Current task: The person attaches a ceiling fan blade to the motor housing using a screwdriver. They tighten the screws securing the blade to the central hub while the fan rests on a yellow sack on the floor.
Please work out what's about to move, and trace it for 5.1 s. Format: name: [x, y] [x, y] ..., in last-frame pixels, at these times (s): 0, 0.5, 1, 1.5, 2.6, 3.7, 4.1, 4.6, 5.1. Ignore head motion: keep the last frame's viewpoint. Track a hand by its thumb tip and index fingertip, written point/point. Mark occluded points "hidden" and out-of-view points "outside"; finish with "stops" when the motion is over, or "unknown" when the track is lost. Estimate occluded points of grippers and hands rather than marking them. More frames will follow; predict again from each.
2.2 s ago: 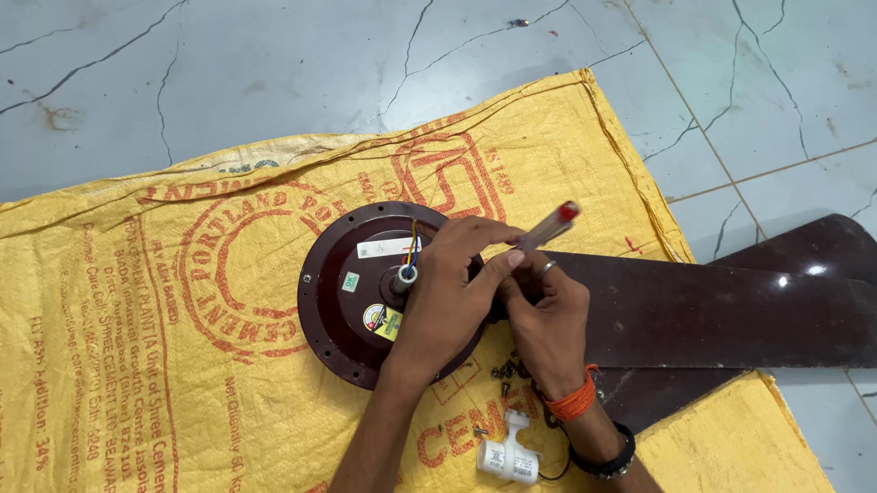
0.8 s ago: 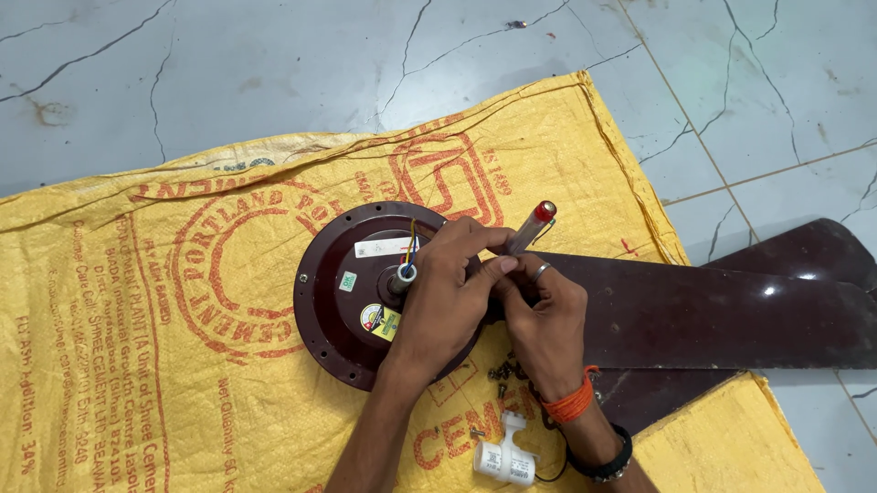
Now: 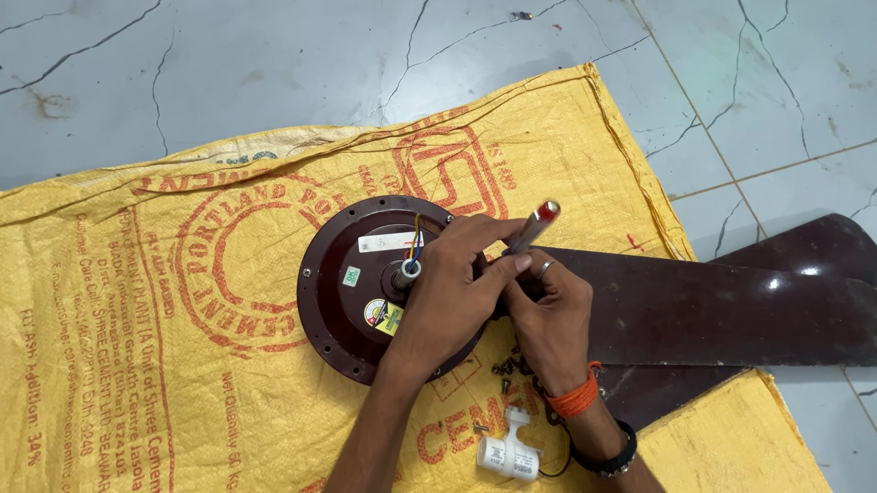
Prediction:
clear screwdriver with red cap: [532, 229] [510, 209] [508, 209] [504, 210] [507, 217] [506, 215] [508, 217] [509, 218] [521, 246]
dark maroon fan blade: [699, 312] [677, 315] [677, 315] [677, 315] [687, 321] [681, 330] [682, 334] [682, 334] [711, 341]
left hand: [523, 261]/[522, 226] [506, 241]/[511, 218] [509, 239]/[512, 221] [509, 237]/[516, 216] [502, 239]/[508, 220] [504, 236]/[510, 219] [507, 237]/[510, 222] [509, 239]/[511, 223] [519, 265]/[515, 237]
right hand: [502, 268]/[502, 270] [501, 341]/[501, 330] [508, 378]/[494, 368] [505, 385]/[476, 362] [531, 265]/[546, 263] [503, 309]/[496, 294] [494, 326]/[492, 309] [509, 334]/[488, 309] [500, 323]/[505, 307]

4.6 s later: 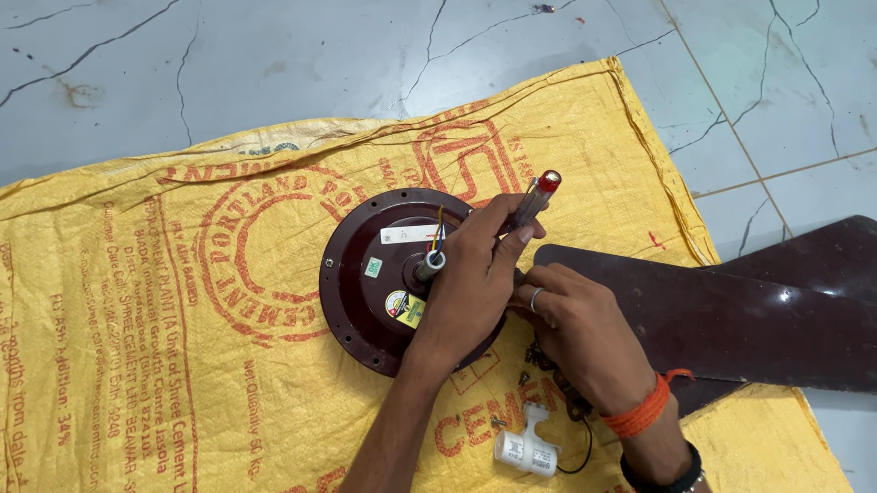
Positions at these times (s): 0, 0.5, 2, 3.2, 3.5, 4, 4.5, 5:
clear screwdriver with red cap: [532, 205] [543, 234] [472, 335] [483, 332] [496, 336] [581, 238] [584, 242] [582, 253]
dark maroon fan blade: [706, 325] [735, 333] [701, 306] [697, 306] stops
left hand: [531, 227]/[533, 210] [540, 252]/[537, 224] [494, 315]/[469, 306] [507, 322]/[480, 304] [519, 323]/[492, 307] [500, 300]/[497, 292] [510, 299]/[499, 297] [509, 301]/[496, 296]
right hand: [528, 322]/[507, 296] [519, 311]/[524, 295] [516, 310]/[501, 296] [516, 303]/[500, 279] [507, 311]/[494, 287] [538, 279]/[547, 249] [530, 287]/[554, 238] [535, 283]/[543, 256]

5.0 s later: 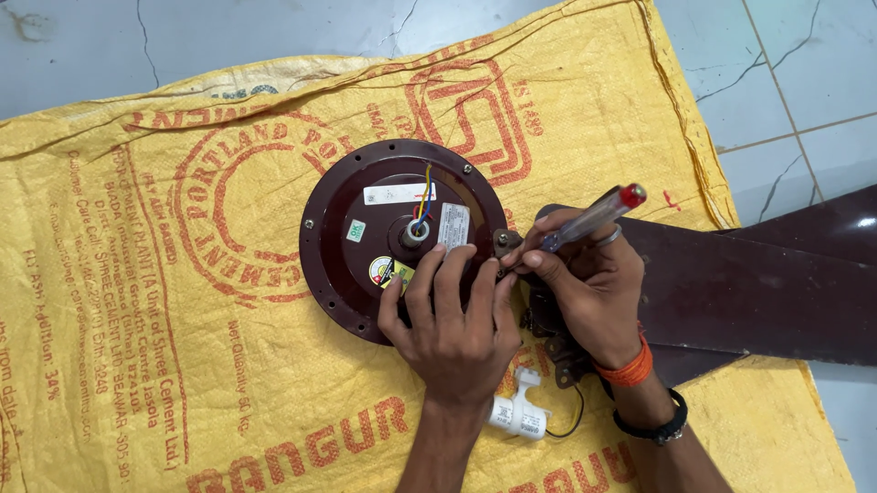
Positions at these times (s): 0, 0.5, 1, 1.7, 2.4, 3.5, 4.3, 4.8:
clear screwdriver with red cap: [586, 223] [576, 237] [568, 236] [566, 243] [558, 250] [554, 269] [560, 238] [557, 235]
left hand: [503, 271]/[489, 266] [497, 273]/[486, 270] [480, 286]/[488, 270] [482, 283]/[488, 269] [482, 278]/[488, 266] [479, 277]/[487, 265] [490, 273]/[491, 268] [480, 289]/[487, 267]
right hand: [532, 253]/[542, 224] [530, 259]/[532, 213] [527, 263]/[527, 228] [520, 264]/[526, 246] [512, 268]/[519, 244] [498, 271]/[512, 262] [508, 260]/[519, 244] [509, 261]/[519, 243]

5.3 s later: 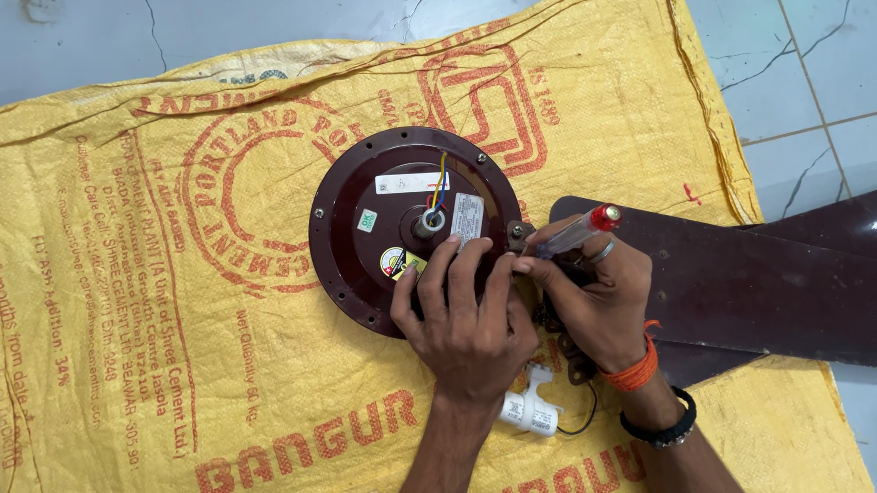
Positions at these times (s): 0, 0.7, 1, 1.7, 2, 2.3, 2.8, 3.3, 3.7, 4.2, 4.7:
left hand: [496, 278]/[504, 261] [493, 278]/[503, 261] [494, 277]/[504, 260] [495, 277]/[503, 260] [494, 278]/[504, 259] [497, 272]/[505, 260] [509, 265]/[507, 263] [519, 267]/[509, 268] [487, 279]/[504, 256] stops
right hand: [520, 256]/[539, 244] [529, 255]/[539, 232] [526, 258]/[534, 243] [524, 256]/[535, 243] [524, 257]/[534, 244] [519, 263]/[531, 252] [517, 264]/[528, 258] [530, 266]/[535, 230] [544, 253]/[545, 222] [547, 252]/[547, 225] [543, 254]/[546, 236]

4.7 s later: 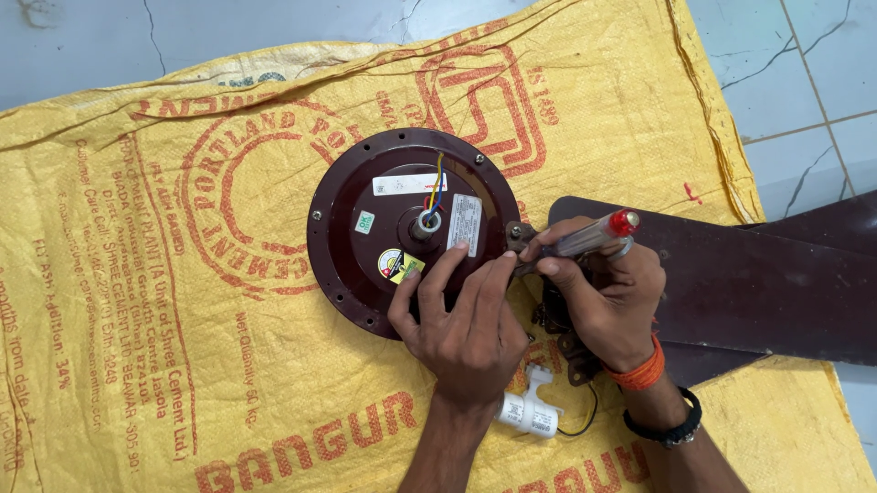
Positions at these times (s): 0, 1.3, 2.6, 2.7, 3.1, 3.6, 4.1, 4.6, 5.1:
left hand: [491, 276]/[508, 255] [510, 268]/[516, 247] [503, 273]/[512, 240] [505, 273]/[513, 242] [510, 270]/[512, 260] [517, 266]/[513, 264] [518, 268]/[514, 237] unknown
right hand: [542, 254]/[545, 236] [527, 267]/[571, 252] [526, 262]/[550, 242] [525, 262]/[549, 240] [527, 267]/[546, 247] [554, 266]/[557, 231] [563, 255]/[563, 220] [560, 255]/[560, 217] [555, 252]/[560, 234]

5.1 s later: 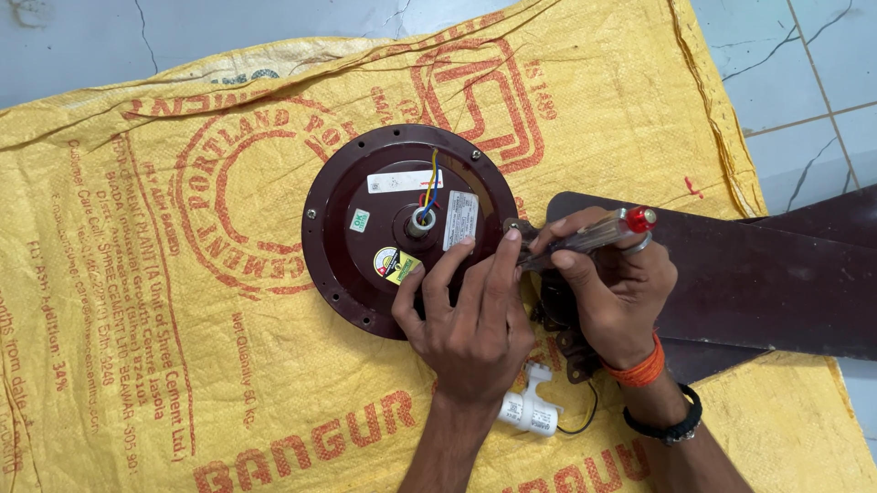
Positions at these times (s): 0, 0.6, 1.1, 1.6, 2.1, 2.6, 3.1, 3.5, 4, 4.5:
clear screwdriver with red cap: [591, 238] [589, 240] [588, 241] [585, 241] [581, 251] [589, 245] [576, 257] [586, 251] [594, 227] [598, 226]
right hand: [556, 248]/[560, 229] [556, 248]/[558, 210] [557, 250]/[555, 210] [548, 249]/[551, 233] [529, 261]/[552, 246] [531, 261]/[552, 246] [528, 270]/[637, 206] [537, 260]/[653, 212] [561, 243]/[642, 174] [560, 242]/[644, 187]

